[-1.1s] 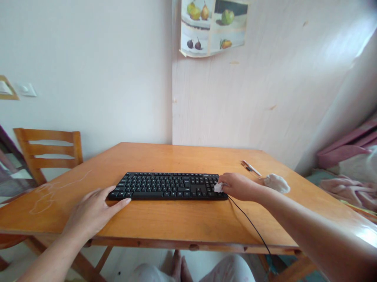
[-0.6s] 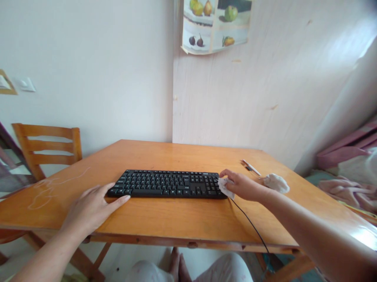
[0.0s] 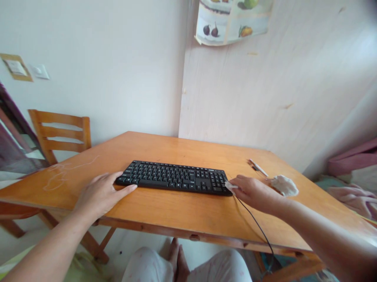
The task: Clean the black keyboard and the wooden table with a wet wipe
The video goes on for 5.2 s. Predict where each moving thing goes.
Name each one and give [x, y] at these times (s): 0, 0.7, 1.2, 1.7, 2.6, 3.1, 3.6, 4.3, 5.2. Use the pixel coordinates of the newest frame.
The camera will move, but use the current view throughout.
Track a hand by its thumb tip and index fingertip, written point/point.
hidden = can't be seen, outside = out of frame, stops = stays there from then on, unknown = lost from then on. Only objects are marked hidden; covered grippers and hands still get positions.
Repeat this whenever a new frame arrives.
small white wet wipe: [230, 186] [198, 188] [173, 187] [148, 186] [119, 184] [149, 186] [131, 178] [135, 178] [172, 182]
left hand: [133, 185]/[124, 174] [134, 186]/[123, 174] [133, 188]/[124, 176] [122, 189]/[119, 170] [110, 187]/[113, 175] [111, 188]/[116, 177] [112, 188]/[118, 181] [114, 188]/[121, 183] [114, 187]/[122, 182]
right hand: [233, 188]/[233, 194] [203, 191]/[199, 194] [180, 191]/[174, 193] [154, 187]/[149, 192] [125, 185]/[122, 187] [153, 187]/[151, 191] [133, 177]/[134, 181] [136, 179]/[139, 183] [172, 182]/[173, 186]

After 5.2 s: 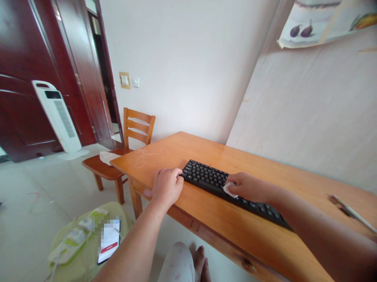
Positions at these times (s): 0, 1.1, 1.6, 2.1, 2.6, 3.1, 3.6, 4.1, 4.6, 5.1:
small white wet wipe: [229, 190] [187, 160] [186, 160] [183, 169] [185, 165] [191, 160] [200, 163] [191, 163] [191, 162] [185, 170]
left hand: [178, 177]/[183, 175] [193, 186]/[180, 171] [194, 183]/[172, 160] [193, 183]/[172, 160] unknown
right hand: [230, 190]/[230, 194] [188, 160]/[186, 160] [186, 162]/[185, 162] [182, 170]/[179, 171] [186, 165]/[184, 165] [197, 162]/[190, 163] [202, 164]/[197, 166] [196, 165]/[189, 165] [193, 164]/[189, 164] [192, 173]/[180, 172]

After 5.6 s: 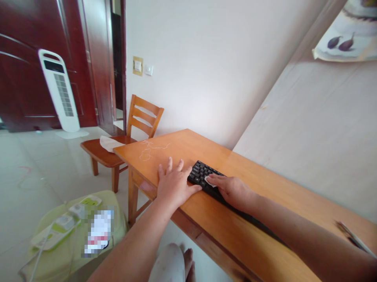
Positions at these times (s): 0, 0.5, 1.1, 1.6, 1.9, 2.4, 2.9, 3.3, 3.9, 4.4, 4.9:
small white wet wipe: [210, 180] [208, 173] [216, 190] [204, 182] [219, 197] [203, 169] [216, 185] [252, 206] [233, 178] [197, 166] [229, 186]
left hand: [201, 188]/[192, 168] [201, 187]/[190, 168] [200, 187]/[192, 170] [200, 186]/[193, 170] [200, 188]/[192, 171] [202, 188]/[196, 166] [202, 184]/[194, 170] [200, 179]/[192, 169] [210, 185]/[192, 162] [212, 191]/[197, 162] [211, 189]/[198, 164]
right hand: [219, 186]/[205, 181] [215, 177]/[207, 174] [226, 195]/[216, 198] [214, 188]/[202, 187] [229, 202]/[217, 203] [211, 174]/[200, 171] [225, 191]/[211, 188] [265, 216]/[245, 207] [241, 183]/[228, 180] [206, 172]/[195, 172] [239, 192]/[224, 189]

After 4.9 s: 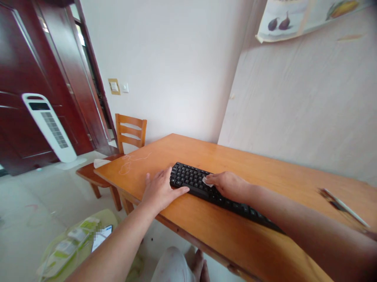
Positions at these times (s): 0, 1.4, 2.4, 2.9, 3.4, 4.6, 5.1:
small white wet wipe: [207, 181] [188, 167] [277, 193] [278, 213] [275, 198] [249, 200] [244, 191]
right hand: [215, 184]/[203, 185] [194, 170]/[184, 169] [283, 197]/[268, 193] [297, 227]/[274, 220] [288, 209]/[270, 202] [264, 207]/[247, 203] [253, 198]/[240, 197]

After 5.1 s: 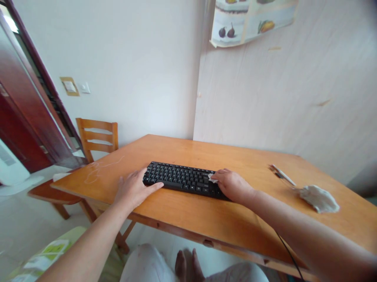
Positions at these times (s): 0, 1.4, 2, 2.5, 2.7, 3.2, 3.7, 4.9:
small white wet wipe: [212, 178] [197, 164] [199, 172] [196, 174] [196, 174] [195, 174] [194, 174] [200, 182]
right hand: [219, 182]/[210, 183] [202, 170]/[194, 165] [203, 175]/[197, 173] [201, 178]/[195, 176] [201, 178]/[195, 175] [200, 178]/[194, 175] [199, 177]/[193, 175] [202, 181]/[200, 183]

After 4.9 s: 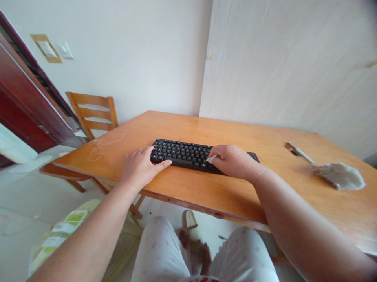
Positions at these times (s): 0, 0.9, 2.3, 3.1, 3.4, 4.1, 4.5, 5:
small white wet wipe: [211, 159] [212, 156] [209, 155] [209, 153] [209, 152] [211, 152] stops
right hand: [213, 157]/[211, 161] [215, 156]/[213, 158] [213, 156]/[208, 156] [213, 154]/[208, 155] [212, 154]/[207, 154] [213, 153]/[211, 153] stops

